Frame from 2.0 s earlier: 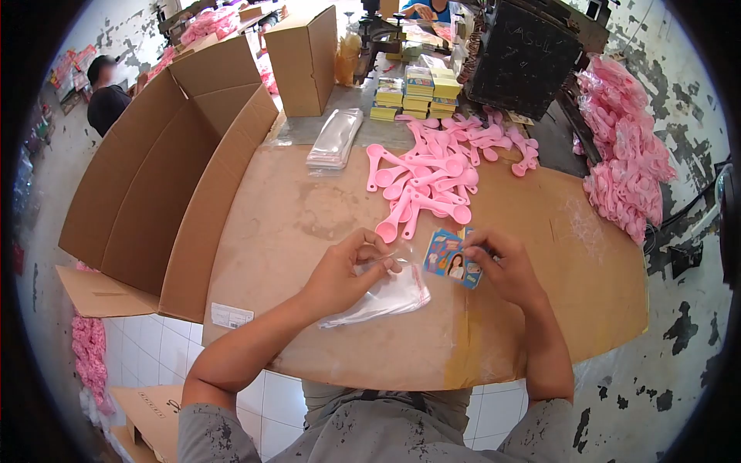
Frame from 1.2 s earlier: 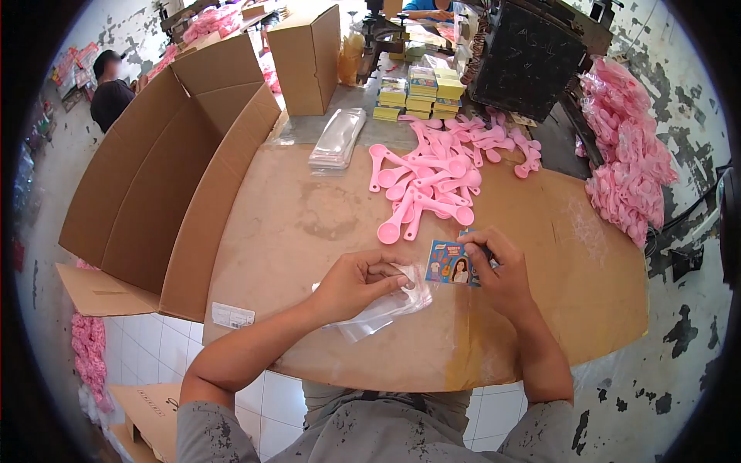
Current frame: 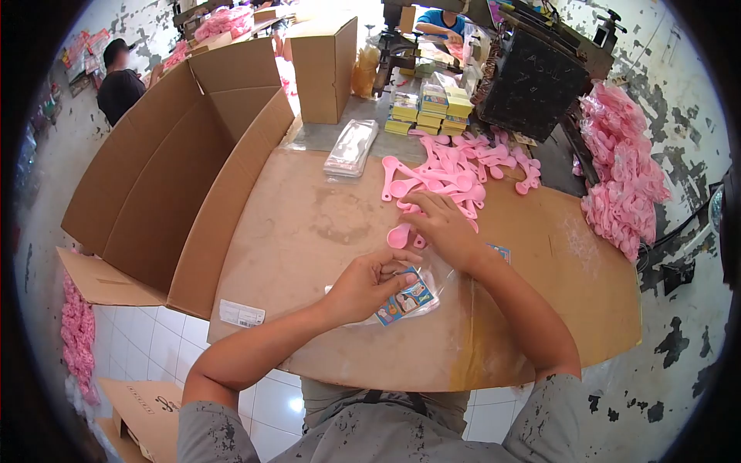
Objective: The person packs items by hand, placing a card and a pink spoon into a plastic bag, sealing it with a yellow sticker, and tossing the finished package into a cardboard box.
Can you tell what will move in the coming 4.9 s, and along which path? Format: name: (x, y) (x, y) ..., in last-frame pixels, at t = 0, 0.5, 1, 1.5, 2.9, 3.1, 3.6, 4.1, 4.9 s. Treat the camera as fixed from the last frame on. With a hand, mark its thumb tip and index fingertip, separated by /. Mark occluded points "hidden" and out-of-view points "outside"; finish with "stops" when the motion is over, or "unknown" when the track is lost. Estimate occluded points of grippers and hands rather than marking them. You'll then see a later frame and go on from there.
blue printed card with yellow back: (402, 297) (401, 290) (398, 312) (392, 328) (412, 311) (417, 318) (408, 327) (412, 316) (421, 309)
clear plastic bag: (398, 299) (398, 294) (397, 311) (396, 320) (413, 301) (417, 308) (409, 320) (412, 306) (421, 306)
pink plastic spoon: (404, 228) (457, 256) (442, 281) (397, 318) hidden hidden hidden hidden hidden
left hand: (412, 277)/(421, 260) (409, 271)/(416, 253) (417, 289)/(422, 282) (421, 293)/(434, 286) (408, 274)/(425, 267) (416, 277)/(431, 263) (408, 290)/(415, 260) (410, 278)/(418, 249) (413, 276)/(422, 267)
right hand: (418, 231)/(408, 217) (464, 261)/(457, 249) (446, 276)/(433, 256) (432, 301)/(418, 281) (432, 265)/(426, 237) (432, 265)/(429, 238) (426, 275)/(423, 256) (582, 245)/(578, 239) (438, 284)/(430, 267)

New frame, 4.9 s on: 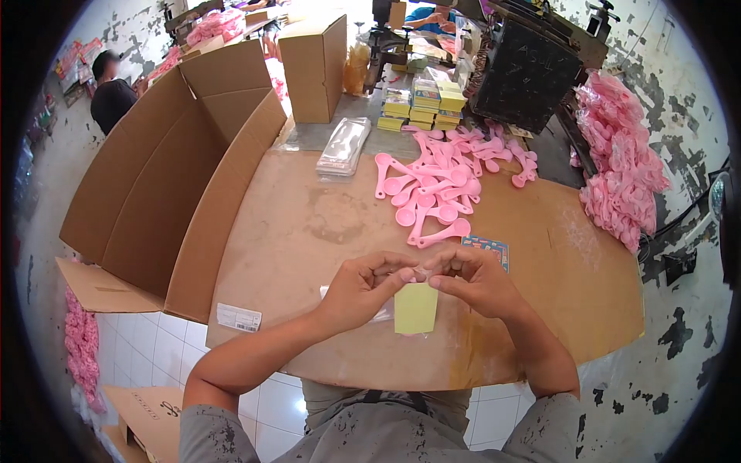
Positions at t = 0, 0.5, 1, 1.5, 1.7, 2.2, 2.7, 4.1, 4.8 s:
blue printed card with yellow back: (416, 308) (426, 302) (426, 301) (423, 274) (256, 147) hidden hidden hidden hidden
clear plastic bag: (416, 304) (427, 300) (426, 301) (421, 274) (261, 145) hidden hidden hidden hidden
pink plastic spoon: hidden hidden hidden (422, 310) (287, 132) hidden hidden hidden hidden
blue printed card with yellow back: (486, 252) (486, 252) (486, 252) (486, 252) (486, 252) (491, 251) (484, 244) (447, 253) (401, 307)
clear plastic bag: hidden hidden hidden hidden (391, 294) (391, 294) (392, 290) (389, 288) (394, 311)
left hand: (406, 274)/(416, 265) (406, 282)/(417, 276) (409, 283)/(419, 269) (403, 279)/(408, 271) (293, 198)/(312, 168) (397, 280)/(396, 269) (396, 272)/(401, 262) (399, 271)/(399, 250) (408, 289)/(416, 265)
right hand: (432, 282)/(424, 264) (448, 277)/(442, 270) (445, 278)/(440, 267) (455, 270)/(450, 254) (497, 243)/(497, 223) (501, 247)/(504, 236) (498, 247)/(497, 243) (462, 261)/(464, 241) (432, 297)/(426, 287)

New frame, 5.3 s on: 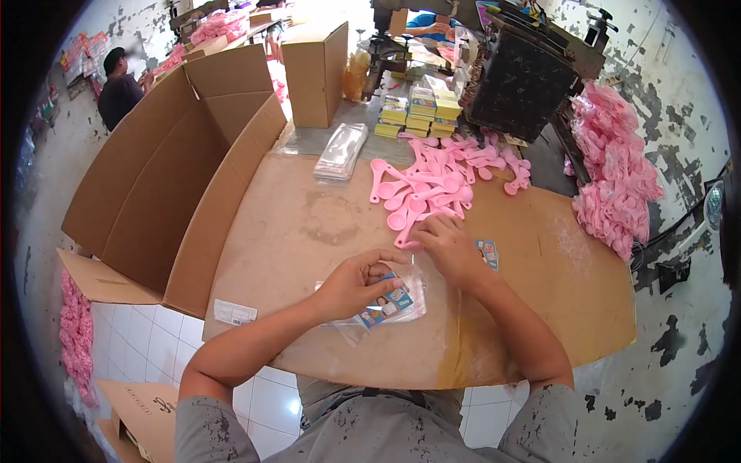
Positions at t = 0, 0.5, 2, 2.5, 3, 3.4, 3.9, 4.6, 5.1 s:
blue printed card with yellow back: (383, 303) (388, 306) (387, 326) (389, 333) (396, 305) (400, 308) (407, 299) (409, 298) (406, 303)
clear plastic bag: (380, 306) (379, 308) (370, 328) (376, 332) (386, 303) (395, 306) (404, 287) (414, 290) (412, 296)
pink plastic spoon: (417, 243) (424, 254) (397, 300) (397, 288) (397, 278) (400, 280) hidden hidden hidden
left hand: (397, 283)/(406, 265) (398, 283)/(409, 271) (395, 292)/(407, 259) (399, 302)/(414, 268) (390, 266)/(398, 240) (396, 272)/(407, 262) (394, 275)/(402, 266) (389, 278)/(404, 268) (395, 273)/(401, 269)
right hand: (427, 246)/(414, 228) (431, 244)/(441, 210) (428, 267)/(427, 251) (435, 260)/(436, 247) (594, 255)/(597, 233) (426, 297)/(418, 270) (427, 281)/(422, 269) (435, 275)/(426, 272) (430, 278)/(424, 271)

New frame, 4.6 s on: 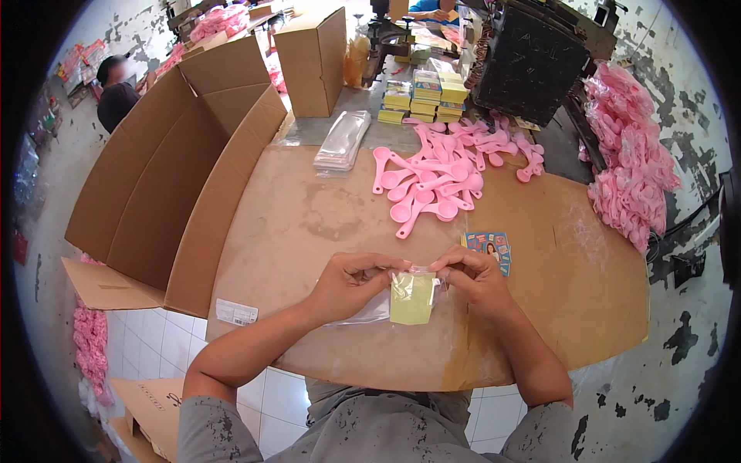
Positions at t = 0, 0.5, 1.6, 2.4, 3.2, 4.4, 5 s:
blue printed card with yellow back: (489, 250) (489, 250) (489, 250) (489, 252) (445, 279) (418, 297) (439, 273)
clear plastic bag: hidden hidden hidden (380, 298) (374, 300) (362, 290) (366, 285)
left hand: (390, 277)/(407, 266) (397, 271)/(405, 266) (397, 279)/(405, 263) (392, 288)/(393, 270) (392, 282)/(392, 274) (380, 260)/(382, 253) (386, 262)/(393, 245)
right hand: (441, 273)/(431, 270) (435, 276)/(430, 268) (442, 280)/(437, 263) (496, 253)/(497, 232) (460, 271)/(459, 262) (432, 308)/(424, 288) (451, 278)/(449, 257)

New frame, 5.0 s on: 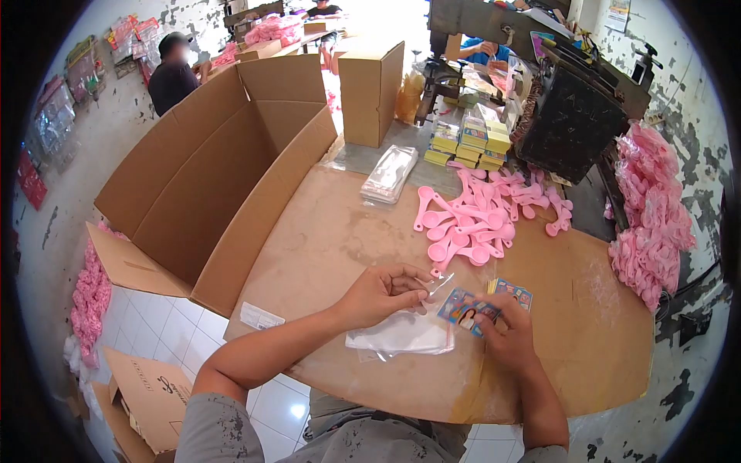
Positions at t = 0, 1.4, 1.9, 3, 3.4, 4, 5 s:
blue printed card with yellow back: (467, 313) (435, 313) (416, 326) (414, 329) (397, 337) hidden (410, 363)
clear plastic bag: (399, 315) (419, 321) (411, 329) (406, 333) (406, 333) (428, 316) (419, 350)
pink plastic spoon: hidden hidden hidden (454, 282) (412, 330) (436, 311) (431, 333)
left hand: (423, 296)/(430, 282) (431, 317)/(439, 299) (432, 316)/(440, 301) (430, 305)/(437, 294) (427, 303)/(439, 293) (431, 330)/(444, 293) (429, 331)/(448, 295)
right hand: (477, 318)/(478, 299) (462, 326)/(467, 311) (475, 244)/(466, 226) (471, 265)/(481, 243) (466, 280)/(460, 268) (464, 304)/(459, 295) (469, 315)/(468, 306)

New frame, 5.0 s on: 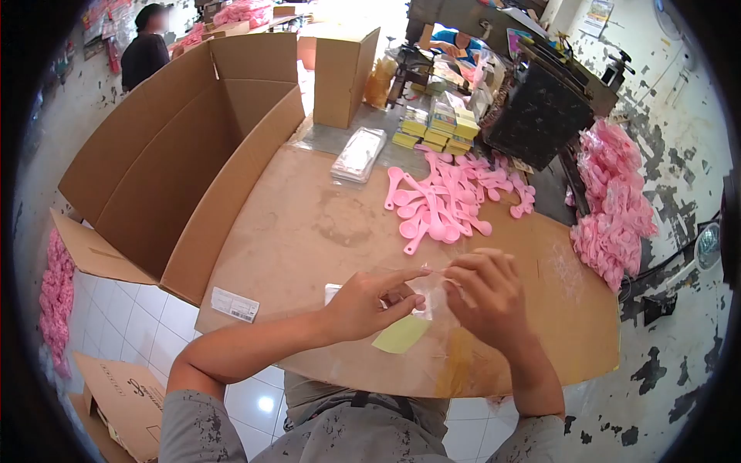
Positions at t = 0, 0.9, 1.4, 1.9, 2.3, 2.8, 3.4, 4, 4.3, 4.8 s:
blue printed card with yellow back: (401, 335) (411, 320) (416, 313) (416, 305) (421, 304) (421, 304) (420, 304) (426, 290) (275, 116) hidden
clear plastic bag: (406, 322) (413, 311) (417, 302) (416, 299) (422, 300) (421, 300) (421, 299) (424, 286) (275, 117) hidden
pink plastic spoon: (417, 304) (414, 293) (412, 283) (410, 276) hidden hidden hidden hidden hidden hidden
left hand: (413, 304)/(430, 266) (412, 284)/(419, 261) (410, 274)/(416, 255) (407, 272)/(412, 265) (405, 273)/(414, 270) (407, 277)/(414, 268) (408, 275)/(416, 264) (406, 279)/(413, 264) (348, 191)/(344, 169) (398, 286)/(395, 270)
right hand: (454, 284)/(453, 275) (578, 273)/(578, 261) (458, 293)/(454, 268) (440, 280)/(436, 270) (447, 279)/(441, 273) (446, 279)/(440, 272) (445, 277)/(441, 261) (453, 282)/(447, 264) (495, 263)/(498, 243) (491, 272)/(494, 257)

